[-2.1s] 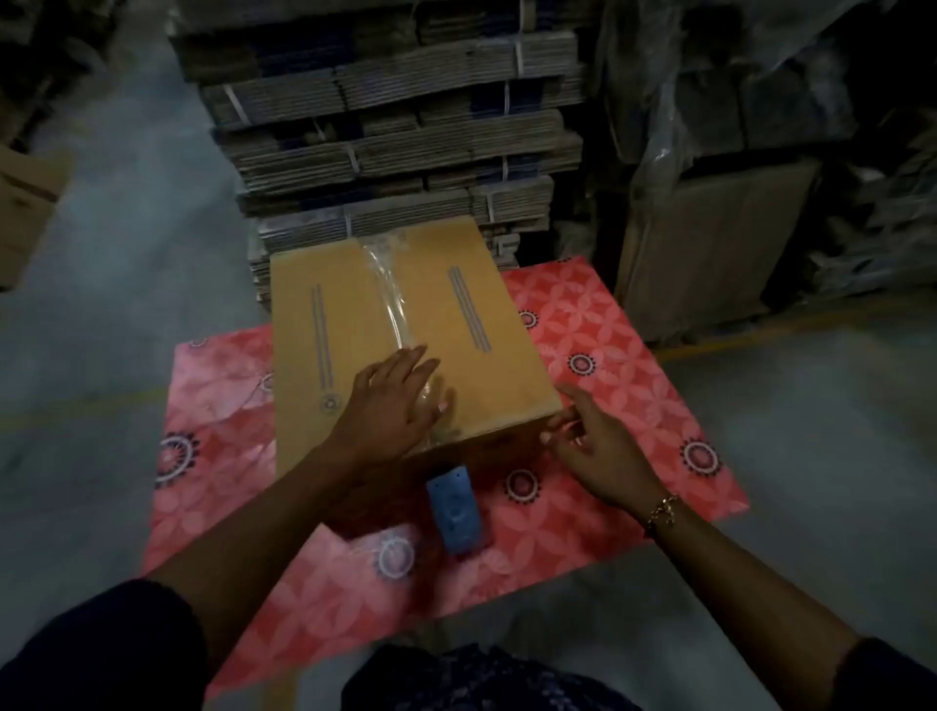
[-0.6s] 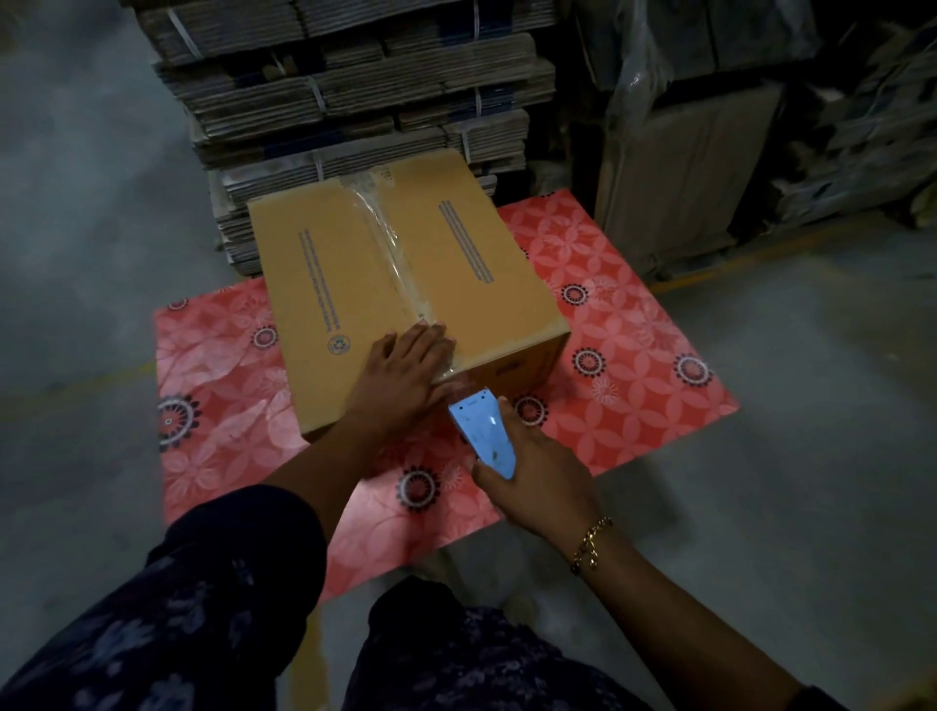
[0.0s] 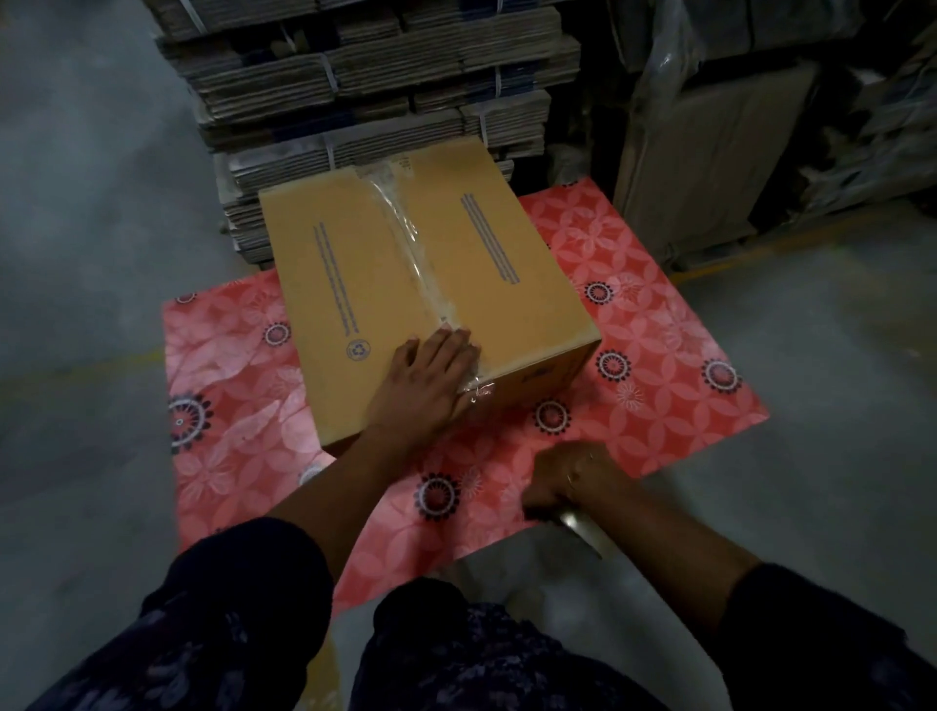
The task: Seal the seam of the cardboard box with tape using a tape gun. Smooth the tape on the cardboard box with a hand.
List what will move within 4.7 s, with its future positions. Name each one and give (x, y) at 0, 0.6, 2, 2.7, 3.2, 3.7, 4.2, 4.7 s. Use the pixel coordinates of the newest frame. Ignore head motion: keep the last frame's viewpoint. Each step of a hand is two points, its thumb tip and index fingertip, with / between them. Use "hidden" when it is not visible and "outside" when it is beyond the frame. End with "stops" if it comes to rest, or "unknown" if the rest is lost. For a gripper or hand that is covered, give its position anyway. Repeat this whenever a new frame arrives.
blue tape gun with clear tape roll: (568, 517) (487, 473) (502, 475) stops
left hand: (476, 390)/(467, 349) (480, 385)/(467, 344) (489, 410)/(483, 422) (470, 407)/(472, 418) (469, 410)/(468, 417) (477, 392)/(449, 358) (476, 390)/(442, 348) (457, 415)/(440, 351)
right hand: (524, 515)/(549, 509) (524, 498)/(484, 460) (504, 413)/(506, 414) (492, 401)/(499, 414) (479, 396)/(464, 345) (481, 394)/(463, 347) (485, 396)/(464, 346) (498, 400)/(465, 339)

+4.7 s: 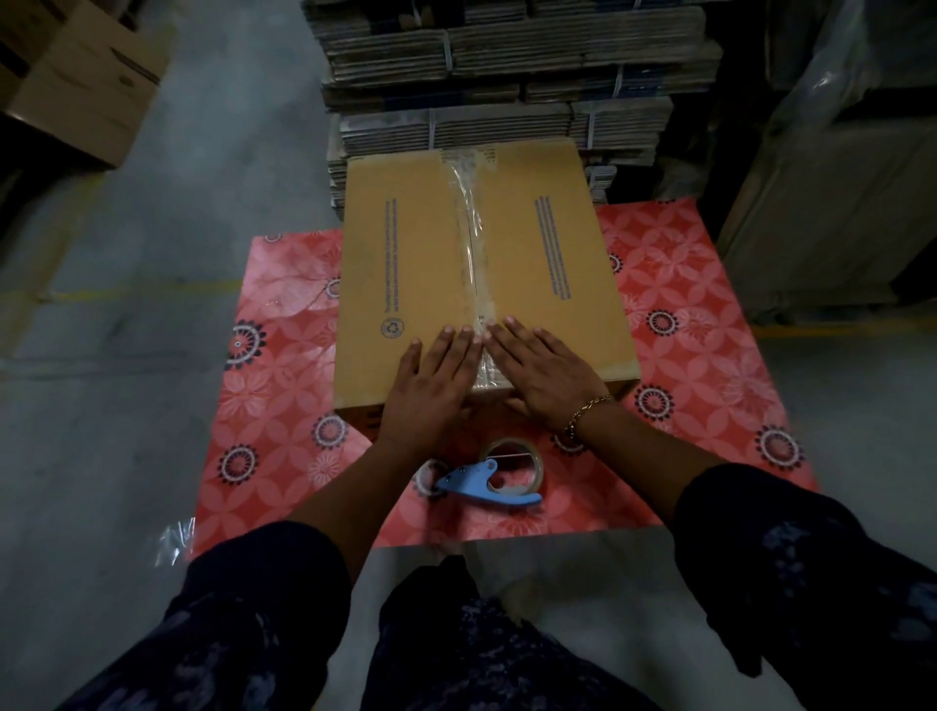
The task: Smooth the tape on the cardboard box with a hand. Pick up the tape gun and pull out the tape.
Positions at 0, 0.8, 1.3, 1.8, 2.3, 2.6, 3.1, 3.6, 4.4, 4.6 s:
brown cardboard box: (477, 276) (477, 276) (477, 276) (477, 276) (477, 276) (477, 276) (477, 276) (472, 269) (323, 262) (320, 275)
left hand: (468, 406)/(466, 339) (492, 385)/(471, 340) (466, 410)/(470, 340) (478, 402)/(470, 340) (470, 395)/(478, 354) (474, 392)/(476, 357) (436, 389)/(414, 343) (369, 334)/(354, 335) (220, 331)/(209, 334) (259, 325)/(238, 299)
right hand: (511, 402)/(493, 334) (505, 390)/(498, 338) (498, 397)/(498, 341) (523, 405)/(497, 338) (515, 402)/(492, 368) (506, 393)/(496, 359) (539, 368)/(572, 325) (573, 308)/(590, 314) (430, 304)/(457, 297) (477, 309)/(473, 335)

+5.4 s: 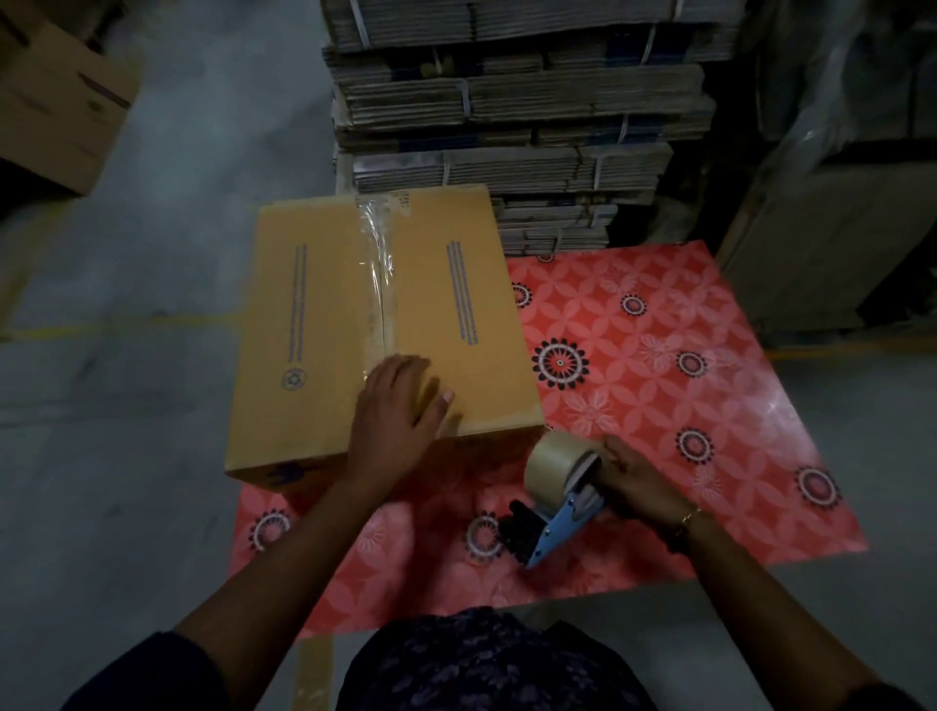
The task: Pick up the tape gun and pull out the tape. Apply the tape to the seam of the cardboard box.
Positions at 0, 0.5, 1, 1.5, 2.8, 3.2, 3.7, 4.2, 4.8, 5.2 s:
blue tape gun with clear tape roll: (553, 498) (610, 350) (589, 294) (533, 265) (480, 358) stops
left hand: (448, 393)/(429, 372) (596, 356)/(654, 365) (601, 310)/(628, 294) (532, 279)/(559, 271) (454, 357)/(441, 347) (487, 447)/(490, 428) (487, 449)/(490, 445) (502, 460)/(495, 422) (497, 444)/(488, 456) (500, 440)/(490, 447)
right hand: (587, 462)/(589, 461) (662, 294)/(643, 259) (675, 437)/(628, 444) (619, 397)/(617, 422) (512, 445)/(513, 463) (513, 445)/(507, 463) (538, 454)/(544, 425) (526, 442)/(524, 442) (526, 437)/(527, 439) (529, 433)/(521, 438)

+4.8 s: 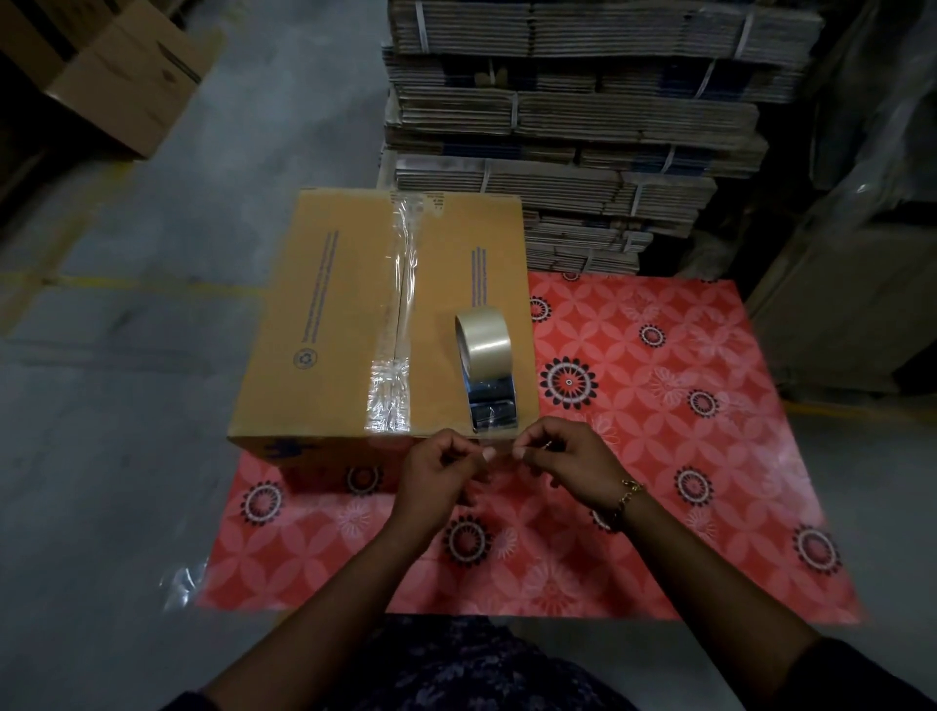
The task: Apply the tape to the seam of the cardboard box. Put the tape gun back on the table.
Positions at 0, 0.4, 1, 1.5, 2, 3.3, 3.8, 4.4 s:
blue tape gun with clear tape roll: (488, 367) (488, 367) (488, 367) (488, 367) (488, 367) (578, 366) (655, 420) (667, 414)
left hand: (489, 453)/(478, 463) (492, 449)/(482, 455) (496, 445)/(470, 440) (500, 429)/(514, 453) (498, 432)/(515, 452) (518, 385)/(506, 364) (527, 394)/(507, 363) (528, 396)/(508, 365)
right hand: (519, 451)/(519, 453) (522, 448)/(513, 450) (506, 438)/(504, 459) (505, 436)/(507, 460) (507, 435)/(498, 459) (573, 370)/(587, 368) (655, 419)/(655, 425) (657, 424)/(661, 440)

